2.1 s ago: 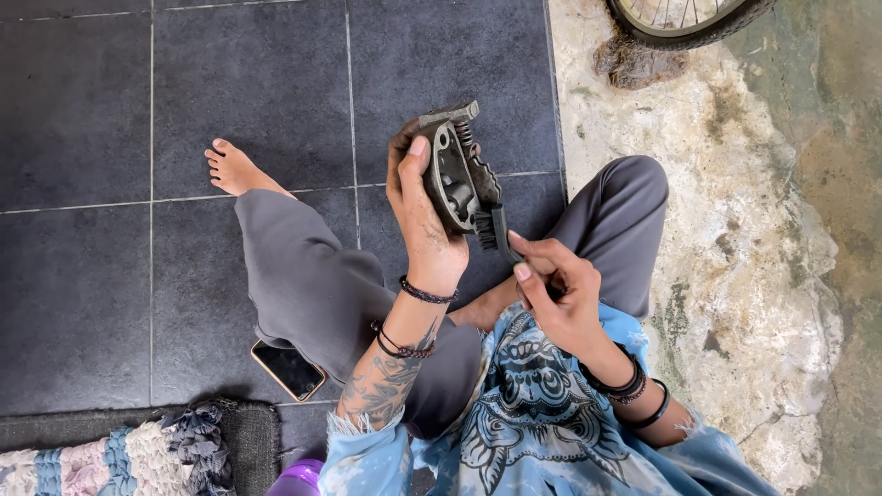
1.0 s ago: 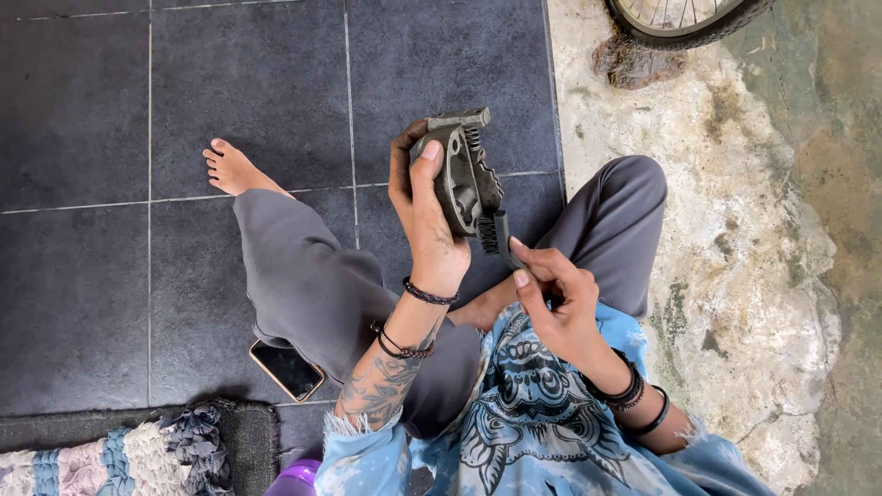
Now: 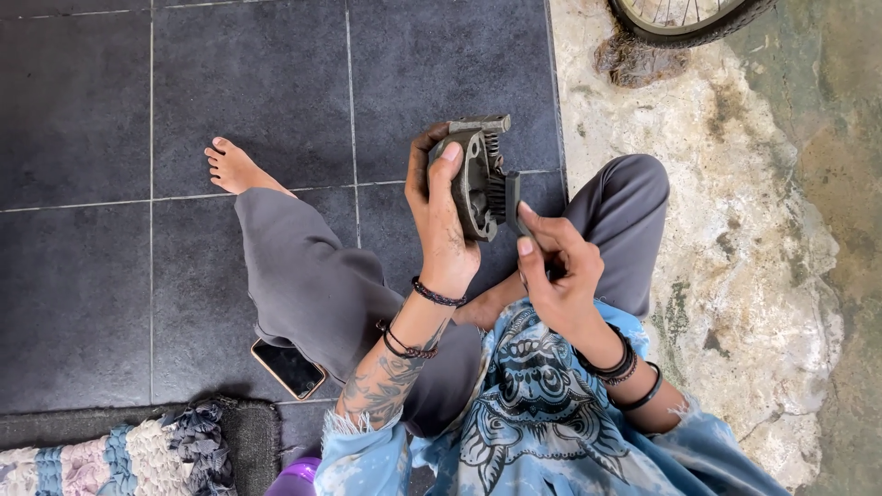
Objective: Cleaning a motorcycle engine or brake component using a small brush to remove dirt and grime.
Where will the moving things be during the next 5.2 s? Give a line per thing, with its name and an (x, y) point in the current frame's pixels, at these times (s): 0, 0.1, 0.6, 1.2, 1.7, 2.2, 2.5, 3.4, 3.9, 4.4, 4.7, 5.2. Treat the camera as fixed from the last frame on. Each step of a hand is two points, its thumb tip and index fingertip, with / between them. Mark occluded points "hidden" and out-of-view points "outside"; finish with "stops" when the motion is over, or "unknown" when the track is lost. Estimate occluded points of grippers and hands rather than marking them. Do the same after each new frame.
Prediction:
small dark brush: (513, 207) (507, 227) (503, 236) (507, 215) (504, 231) (502, 241) (507, 215) (509, 218) (503, 232) (498, 247) (506, 219) (500, 236)
left hand: (451, 147)/(447, 128) (447, 144)/(444, 125) (443, 141)/(439, 123) (445, 139)/(438, 122) (446, 139)/(436, 122) (442, 140)/(435, 123) (450, 141)/(438, 123) (457, 141)/(446, 124) (454, 138)/(441, 118) (450, 134)/(443, 117) (453, 133)/(445, 117) (453, 127)/(442, 110)
right hand: (525, 237)/(519, 217) (523, 252)/(515, 230) (520, 260)/(512, 239) (524, 244)/(516, 224) (522, 257)/(515, 233) (519, 265)/(511, 239) (522, 247)/(512, 222) (524, 250)/(516, 223) (521, 261)/(513, 234) (518, 270)/(509, 243) (524, 251)/(514, 224) (519, 260)/(509, 237)

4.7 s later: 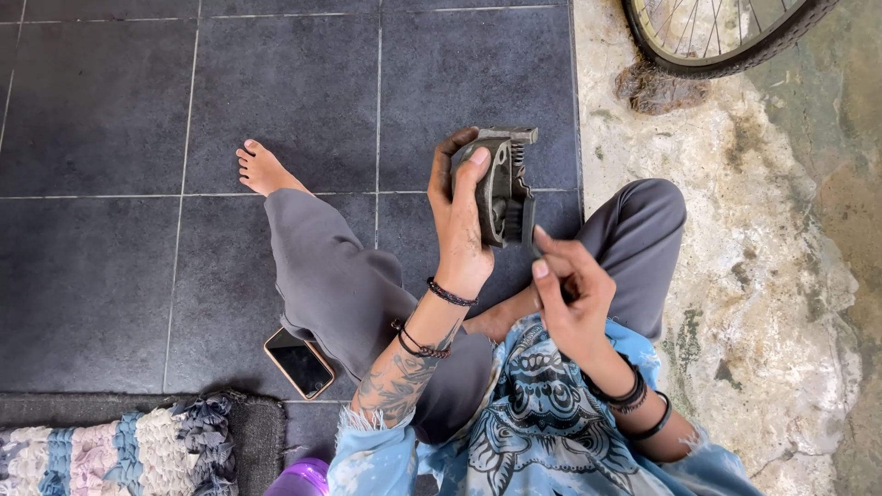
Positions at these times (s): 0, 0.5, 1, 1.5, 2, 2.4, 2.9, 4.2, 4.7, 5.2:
grimy metal engine part: (495, 186) (491, 182) (482, 179) (489, 184) (514, 189) (507, 189) (501, 186) (497, 182) stops
small dark brush: (526, 230) (520, 246) (517, 250) (524, 227) (545, 218) (538, 221) (534, 232) (526, 250) stops
left hand: (482, 145)/(475, 131) (482, 139)/(472, 124) (471, 142)/(461, 126) (480, 145)/(469, 129) (506, 153)/(494, 134) (496, 153)/(487, 135) (495, 152)/(482, 133) (489, 147)/(475, 129) stops
right hand: (542, 262)/(535, 236) (537, 271)/(529, 248) (536, 275)/(529, 249) (540, 259)/(535, 231) (558, 250)/(549, 224) (552, 253)/(546, 224) (548, 261)/(540, 236) (547, 272)/(539, 248) stops

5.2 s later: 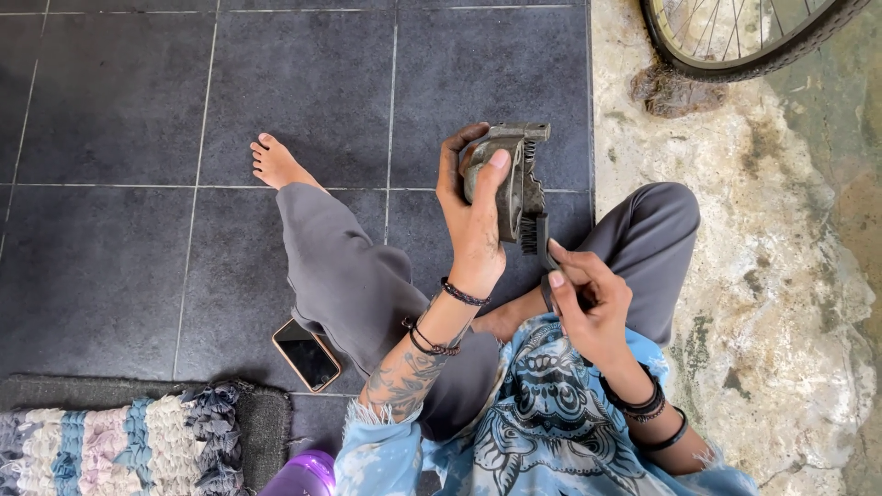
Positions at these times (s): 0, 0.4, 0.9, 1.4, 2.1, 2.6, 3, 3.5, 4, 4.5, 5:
grimy metal engine part: (506, 180) (509, 178) (507, 178) (508, 177) (509, 181) (514, 193) (530, 192) (542, 195) (529, 193) stops
small dark brush: (540, 244) (536, 257) (535, 259) (536, 258) (531, 262) (546, 240) (564, 215) (576, 209) (556, 236) (552, 246) (569, 255)
left hand: (501, 149)/(486, 128) (501, 150)/(487, 129) (499, 151)/(485, 129) (500, 148)/(486, 126) (498, 145)/(488, 130) (505, 157)/(500, 142) (535, 159)/(521, 139) (558, 167)/(547, 142) (548, 166)/(540, 141) stops
right hand: (559, 274)/(551, 251) (558, 280)/(549, 258) (557, 283)/(547, 260) (556, 283)/(547, 259) (550, 286)/(539, 262) (561, 274)/(553, 247) (573, 249)/(570, 219) (584, 242)/(582, 213) (571, 263)/(568, 237) (567, 272)/(562, 248) (583, 280)/(582, 249)

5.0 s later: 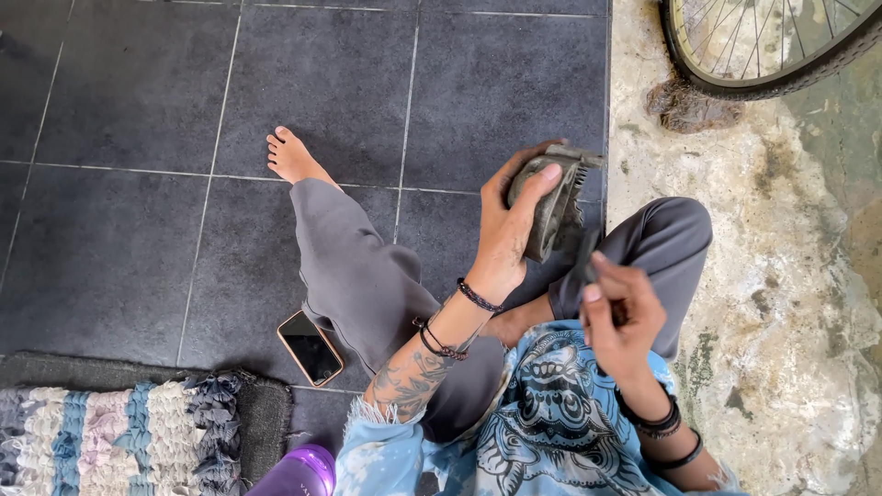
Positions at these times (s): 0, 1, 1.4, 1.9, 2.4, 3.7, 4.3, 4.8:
grimy metal engine part: (551, 198) (567, 197) (547, 193) (538, 190) (535, 188) (538, 189) (544, 190) (534, 188)
small dark brush: (583, 259) (593, 223) (560, 249) (548, 262) (549, 262) (560, 238) (568, 229) (550, 251)
left hand: (565, 168)/(564, 143) (571, 165)/(579, 154) (552, 157)/(562, 140) (545, 155)/(553, 135) (535, 153)/(545, 133) (538, 148)/(545, 137) (545, 150)/(552, 136) (536, 145)/(545, 133)
right hand: (595, 284)/(596, 254) (601, 254)/(601, 226) (574, 275)/(571, 248) (566, 288)/(562, 264) (565, 289)/(560, 266) (572, 268)/(571, 244) (577, 260)/(575, 236) (562, 278)/(560, 254)

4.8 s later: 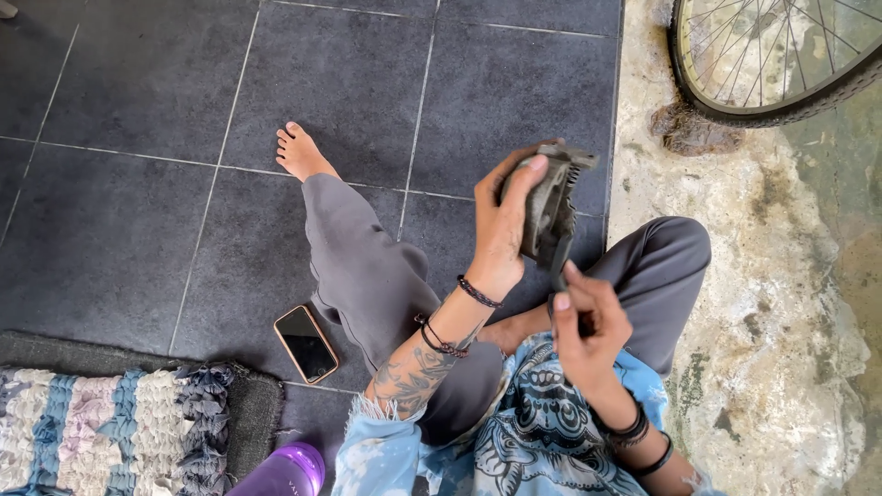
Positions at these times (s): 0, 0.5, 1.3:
small dark brush: (557, 263) (563, 261) (576, 243)
left hand: (551, 158)/(559, 148) (553, 162)/(560, 150) (568, 164)/(572, 156)
right hand: (567, 289)/(567, 266) (570, 289)/(567, 265) (585, 275)/(586, 249)

